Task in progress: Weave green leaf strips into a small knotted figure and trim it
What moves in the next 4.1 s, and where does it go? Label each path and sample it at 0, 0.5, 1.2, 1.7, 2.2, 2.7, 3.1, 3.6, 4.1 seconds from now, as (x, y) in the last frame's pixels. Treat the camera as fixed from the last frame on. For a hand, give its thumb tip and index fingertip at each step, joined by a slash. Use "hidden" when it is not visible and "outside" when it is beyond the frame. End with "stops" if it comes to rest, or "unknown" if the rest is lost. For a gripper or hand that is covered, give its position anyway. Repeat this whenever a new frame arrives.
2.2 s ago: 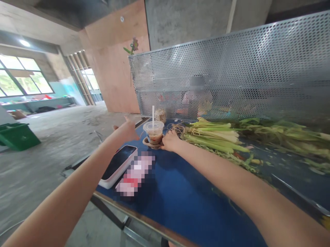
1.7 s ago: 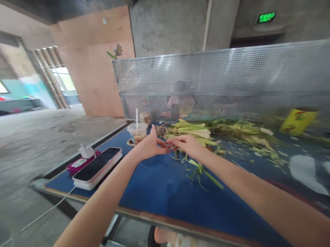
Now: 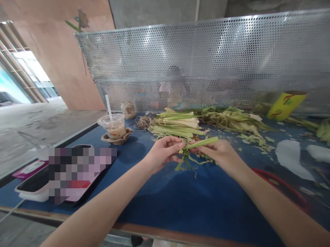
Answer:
knotted green leaf-strip figure: (187, 149) (186, 146) (186, 144) (184, 145) (180, 140) (174, 133) (189, 141) (196, 141) (195, 142)
left hand: (188, 145)/(182, 143) (186, 142)/(175, 135) (178, 141)/(177, 143) (193, 152)/(188, 152) (185, 144)/(183, 149) (178, 138)/(174, 138) (189, 146)/(190, 139) (196, 158)/(200, 143) (196, 150)/(196, 142)
right hand: (194, 147)/(189, 148) (191, 145)/(184, 136) (192, 148)/(191, 140) (191, 151)/(188, 143) (193, 149)/(188, 138) (201, 142)/(197, 133) (193, 152)/(187, 148) (193, 151)/(194, 143) (195, 148)/(195, 144)

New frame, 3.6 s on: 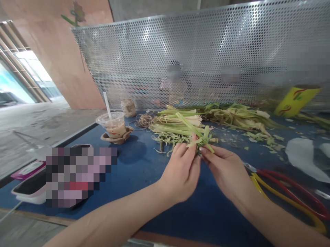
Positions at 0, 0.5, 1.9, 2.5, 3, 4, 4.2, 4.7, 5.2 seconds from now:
knotted green leaf-strip figure: (202, 141) (201, 143) (203, 140) (205, 138) (192, 138) (194, 143) (196, 150) (201, 152) (200, 151)
left hand: (200, 160)/(205, 143) (201, 150)/(200, 142) (197, 146)/(196, 148) (196, 145)/(204, 143) (190, 141)/(189, 142) (195, 147)/(195, 156) (193, 147)/(195, 146) (195, 148)/(199, 145) (195, 148)/(191, 146)
right hand: (197, 151)/(198, 142) (200, 148)/(200, 143) (199, 145)/(200, 147) (201, 143)/(201, 143) (193, 146)/(188, 147) (199, 157)/(188, 155) (202, 148)/(192, 146) (204, 145)/(201, 145) (204, 145)/(195, 142)

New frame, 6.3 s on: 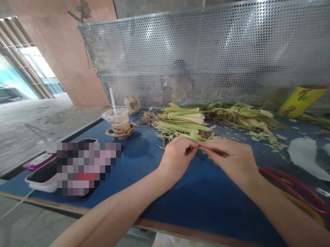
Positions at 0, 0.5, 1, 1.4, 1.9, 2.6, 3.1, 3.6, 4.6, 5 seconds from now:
knotted green leaf-strip figure: (202, 149) (204, 148) (208, 153) (204, 158) (200, 143) (200, 147) (200, 145) (208, 141) (202, 143) (202, 145)
left hand: (197, 148)/(198, 150) (197, 149)/(189, 133) (201, 149)/(194, 130) (203, 154)/(192, 128) (197, 151)/(203, 131) (192, 155)/(201, 131) (197, 154)/(197, 134) (201, 148)/(207, 143) (193, 149)/(196, 153) (192, 147)/(197, 148)
right hand: (204, 147)/(199, 146) (208, 144)/(200, 143) (213, 146)/(200, 143) (213, 153)/(200, 151) (206, 149)/(198, 136) (205, 150)/(200, 141) (209, 152)/(200, 146) (211, 154)/(215, 167) (213, 147)/(220, 156) (211, 145)/(230, 154)

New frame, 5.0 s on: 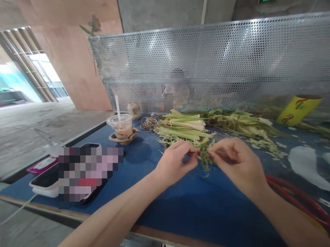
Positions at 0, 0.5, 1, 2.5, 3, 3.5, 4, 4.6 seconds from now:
knotted green leaf-strip figure: (204, 152) (206, 146) (206, 147) (205, 161) (210, 164) (206, 156) (202, 154) (199, 153)
left hand: (194, 154)/(200, 155) (207, 157)/(200, 146) (206, 155)/(198, 145) (211, 157)/(207, 172) (211, 162)/(209, 176) (205, 153)/(204, 164) (198, 149)/(198, 157) (204, 160)/(206, 156)
right hand: (213, 152)/(231, 161) (217, 166)/(212, 168) (216, 155)/(216, 160) (210, 171)/(221, 184) (216, 174)/(224, 186) (210, 162)/(214, 165) (207, 161)/(206, 162) (205, 160)/(209, 148)

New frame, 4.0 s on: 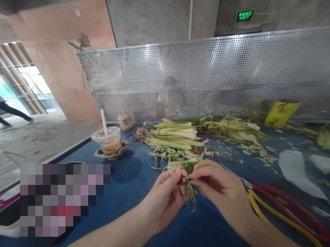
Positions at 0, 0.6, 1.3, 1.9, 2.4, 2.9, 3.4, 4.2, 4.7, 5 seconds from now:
knotted green leaf-strip figure: (189, 172) (186, 170) (200, 205) (194, 206) (192, 211) (189, 198) (192, 200) (189, 186) (186, 182) (186, 183)
left hand: (184, 167)/(184, 176) (190, 179)/(193, 174) (197, 209)/(208, 189) (193, 212)/(178, 145) (194, 203)/(171, 142) (191, 185)/(169, 137) (188, 185)/(175, 138) (195, 188)/(185, 160) (186, 170)/(186, 175) (186, 171)/(185, 176)
right hand: (194, 180)/(192, 182) (193, 178)/(196, 164) (201, 202)/(196, 175) (199, 226)/(187, 191) (194, 202)/(188, 177) (191, 192)/(190, 171) (194, 193)/(189, 173) (197, 179)/(193, 185) (198, 183)/(196, 192) (195, 181)/(195, 189)

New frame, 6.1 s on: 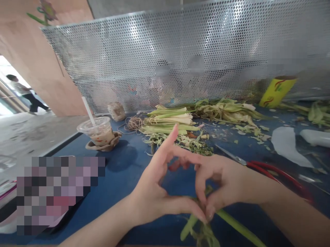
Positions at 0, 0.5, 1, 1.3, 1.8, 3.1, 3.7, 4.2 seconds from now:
knotted green leaf-strip figure: (205, 218) (200, 200) (196, 182) (195, 175) (211, 216) (202, 202) (192, 164) (189, 168)
left hand: (205, 215)/(177, 127) (197, 196)/(187, 134) (195, 177)/(192, 174) (189, 170)/(195, 169) (208, 216)/(215, 174) (204, 200)/(179, 125) (196, 178)/(187, 171) (179, 175)/(191, 175)
right hand: (202, 221)/(202, 214) (199, 197)/(199, 192) (194, 174)/(197, 175) (193, 174)/(197, 174) (210, 221)/(203, 210) (200, 210)/(194, 198) (199, 169)/(198, 180) (194, 170)/(197, 178)

